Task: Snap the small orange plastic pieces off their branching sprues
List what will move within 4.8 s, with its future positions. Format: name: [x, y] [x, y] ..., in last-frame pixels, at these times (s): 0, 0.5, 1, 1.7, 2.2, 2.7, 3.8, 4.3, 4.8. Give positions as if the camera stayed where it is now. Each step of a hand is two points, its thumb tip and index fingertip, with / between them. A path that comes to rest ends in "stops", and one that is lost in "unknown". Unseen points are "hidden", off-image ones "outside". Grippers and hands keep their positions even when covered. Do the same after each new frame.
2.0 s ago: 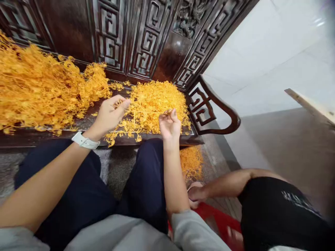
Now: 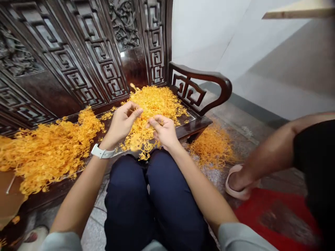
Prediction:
orange plastic branching sprue: [147, 136] [151, 139] [154, 136] [149, 141] [158, 133] [175, 116] [163, 124] [161, 139] [178, 133]
left hand: [143, 110]/[138, 113] [115, 91]/[116, 100] [138, 92]/[142, 102] [138, 92]/[133, 96] [148, 92]/[147, 93] [173, 102]/[167, 111] [159, 120]/[157, 122] [155, 112]/[153, 118] [155, 88]/[159, 94]
right hand: [148, 117]/[150, 125] [148, 121]/[149, 131] [152, 118]/[153, 124] [150, 121]/[152, 133] [165, 117]/[162, 123] [175, 108]/[173, 116] [171, 115]/[166, 120] [172, 114]/[170, 125] [195, 112]/[189, 129]

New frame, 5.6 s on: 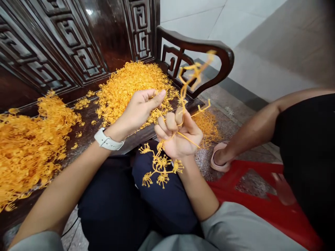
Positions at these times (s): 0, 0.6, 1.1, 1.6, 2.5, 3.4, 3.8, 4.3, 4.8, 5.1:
orange plastic branching sprue: [172, 132] [152, 147] [153, 155] [154, 151] [158, 135] [189, 122] [196, 114] [308, 134] [259, 100] [229, 86]
left hand: [174, 89]/[156, 107] [134, 89]/[129, 101] [105, 95]/[102, 99] [122, 88]/[120, 91] [146, 102]/[140, 101] [153, 93]/[154, 103] [155, 112]/[149, 120] [119, 99]/[121, 93] [116, 92]/[114, 86] [164, 92]/[160, 104]
right hand: [188, 108]/[182, 128] [154, 116]/[160, 131] [157, 123]/[163, 139] [162, 122]/[165, 138] [169, 106]/[169, 123] [211, 95]/[200, 119] [228, 89]/[215, 114] outside outside/[263, 115] [259, 61]/[225, 96]

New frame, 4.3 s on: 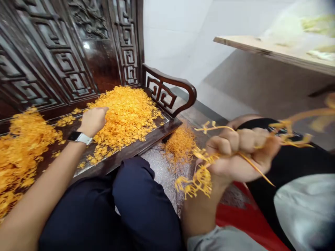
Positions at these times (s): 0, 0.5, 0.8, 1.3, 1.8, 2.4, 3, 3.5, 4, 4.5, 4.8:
orange plastic branching sprue: [238, 148] [205, 125] [187, 114] [170, 118] [178, 126] [168, 122] [171, 124] [168, 121] [176, 128] [177, 129] [191, 134]
left hand: [109, 116]/[111, 110] [107, 110]/[105, 104] [146, 115]/[144, 122] [139, 116]/[130, 122] [118, 107]/[114, 116] [137, 123]/[136, 129] [147, 137]/[146, 133] [127, 121]/[125, 122] [113, 114]/[112, 107] [140, 134]/[120, 138] [113, 109]/[114, 115]
right hand: [291, 131]/[254, 150] [241, 114]/[210, 134] [199, 102]/[186, 121] [184, 104]/[170, 124] [186, 110]/[181, 130] [179, 107]/[171, 125] [181, 107]/[173, 123] [179, 110]/[171, 129] [191, 113]/[183, 133] [195, 115]/[184, 133] [214, 118]/[200, 137]

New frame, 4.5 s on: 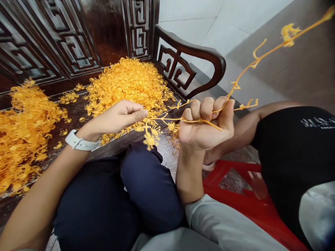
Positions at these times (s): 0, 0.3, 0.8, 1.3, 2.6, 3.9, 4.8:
orange plastic branching sprue: [209, 113] [225, 121] [216, 111] [204, 111] [230, 74] [128, 50] [94, 67]
left hand: [157, 117]/[130, 123] [119, 86]/[120, 95] [164, 120]/[156, 123] [137, 101]/[134, 101] [171, 98]/[161, 97] [135, 82]/[132, 99] [97, 61]/[114, 87]
right hand: [242, 94]/[212, 119] [278, 97]/[236, 125] [244, 100]/[221, 118] [230, 97]/[209, 120] [262, 63]/[224, 87] [158, 79]/[155, 87] [127, 93]/[121, 96]

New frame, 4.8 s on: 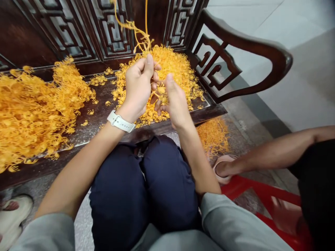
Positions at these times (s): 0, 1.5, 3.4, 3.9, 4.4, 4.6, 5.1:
orange plastic branching sprue: [145, 45] [135, 94] hidden hidden hidden hidden hidden
orange plastic branching sprue: hidden hidden hidden hidden hidden [75, 86] [89, 77]
left hand: [153, 38]/[158, 72] [131, 51]/[136, 75] [113, 143]/[107, 136] [85, 113]/[76, 108] [81, 103]/[78, 101] [81, 98]/[79, 99] [82, 96]/[81, 99]
right hand: [171, 80]/[158, 84] [157, 104]/[155, 103] unknown

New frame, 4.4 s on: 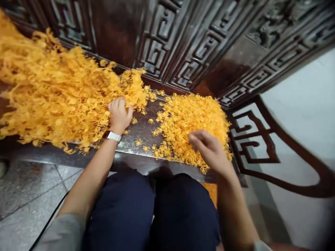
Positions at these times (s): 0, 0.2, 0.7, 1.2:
orange plastic branching sprue: hidden [137, 91] [154, 91] [162, 74]
left hand: [130, 106]/[128, 103] [135, 104]/[130, 102] [136, 102]/[131, 102] [142, 111]/[131, 102]
right hand: [187, 136]/[187, 140] [143, 102]/[149, 106] [164, 88]/[163, 87] [166, 78]/[164, 77]

